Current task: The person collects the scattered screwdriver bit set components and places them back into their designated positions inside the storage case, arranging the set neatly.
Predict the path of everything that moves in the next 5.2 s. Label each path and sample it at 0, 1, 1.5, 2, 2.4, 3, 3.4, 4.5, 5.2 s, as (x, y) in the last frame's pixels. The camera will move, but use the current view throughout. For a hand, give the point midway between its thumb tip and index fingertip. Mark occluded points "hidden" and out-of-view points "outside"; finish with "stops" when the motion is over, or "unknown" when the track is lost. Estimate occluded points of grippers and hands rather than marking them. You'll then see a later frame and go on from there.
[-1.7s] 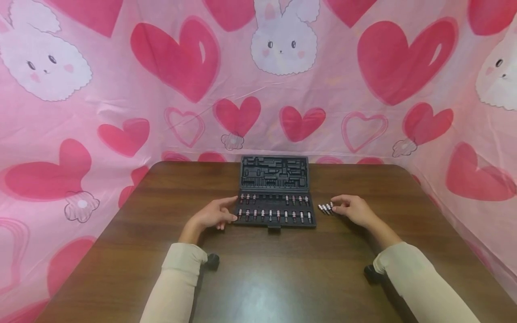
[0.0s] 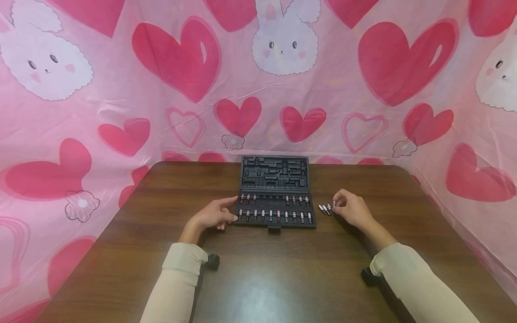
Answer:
silver socket screwdriver bit: (334, 205) (313, 196) (303, 197) (297, 196) (290, 196) (282, 197) stops
right hand: (336, 207) (314, 199) (303, 200) (296, 199) (290, 198) (282, 199) stops

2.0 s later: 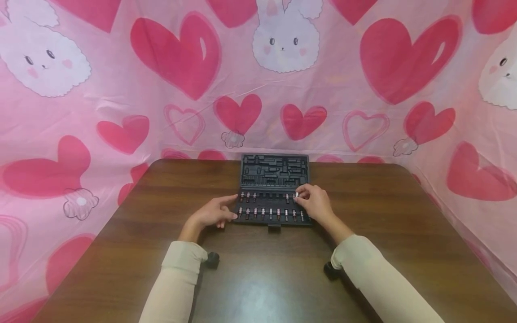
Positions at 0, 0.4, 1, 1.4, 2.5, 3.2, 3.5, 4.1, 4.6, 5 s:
silver socket screwdriver bit: (297, 195) (290, 194) (282, 196) stops
right hand: (296, 197) (290, 197) (282, 197) (280, 197) (280, 199) (281, 197) (286, 197) (304, 195) (316, 197) (324, 201)

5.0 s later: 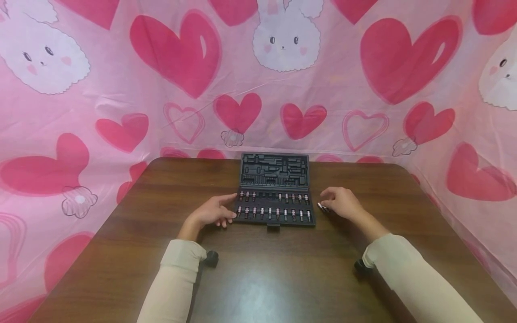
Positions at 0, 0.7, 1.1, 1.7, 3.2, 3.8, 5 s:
silver socket screwdriver bit: (328, 205) (328, 205) (329, 206) (330, 205) (316, 194) (302, 196) (280, 196)
right hand: (323, 201) (330, 206) (331, 207) (332, 207) (318, 196) (303, 198) (280, 199)

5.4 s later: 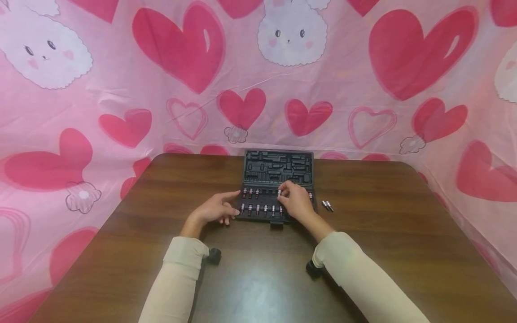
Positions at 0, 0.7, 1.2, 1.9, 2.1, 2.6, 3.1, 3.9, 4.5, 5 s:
right hand: (279, 195) (278, 195) (277, 195) (277, 195) (276, 195) (276, 195) (276, 196) (275, 196) (276, 197) (289, 192)

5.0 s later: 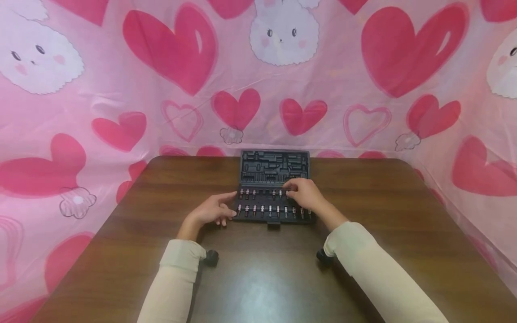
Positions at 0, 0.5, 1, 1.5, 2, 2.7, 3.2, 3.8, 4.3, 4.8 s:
silver socket screwdriver bit: (325, 203) (325, 203) (325, 203) (325, 203) (325, 203) (333, 204) (337, 205) (334, 200) (325, 196) (310, 195)
right hand: (286, 192) (301, 190) (309, 197) (320, 201) (326, 206) (334, 207) (339, 207) (336, 201) (327, 198) (312, 197)

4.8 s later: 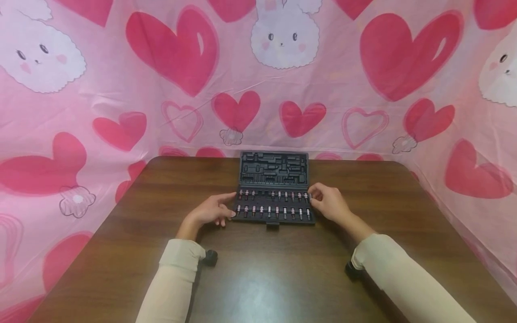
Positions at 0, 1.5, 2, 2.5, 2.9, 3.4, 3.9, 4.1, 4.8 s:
silver socket screwdriver bit: (309, 196) (280, 193) (273, 193) (269, 192) stops
right hand: (311, 198) (280, 196) (272, 195) (268, 195) stops

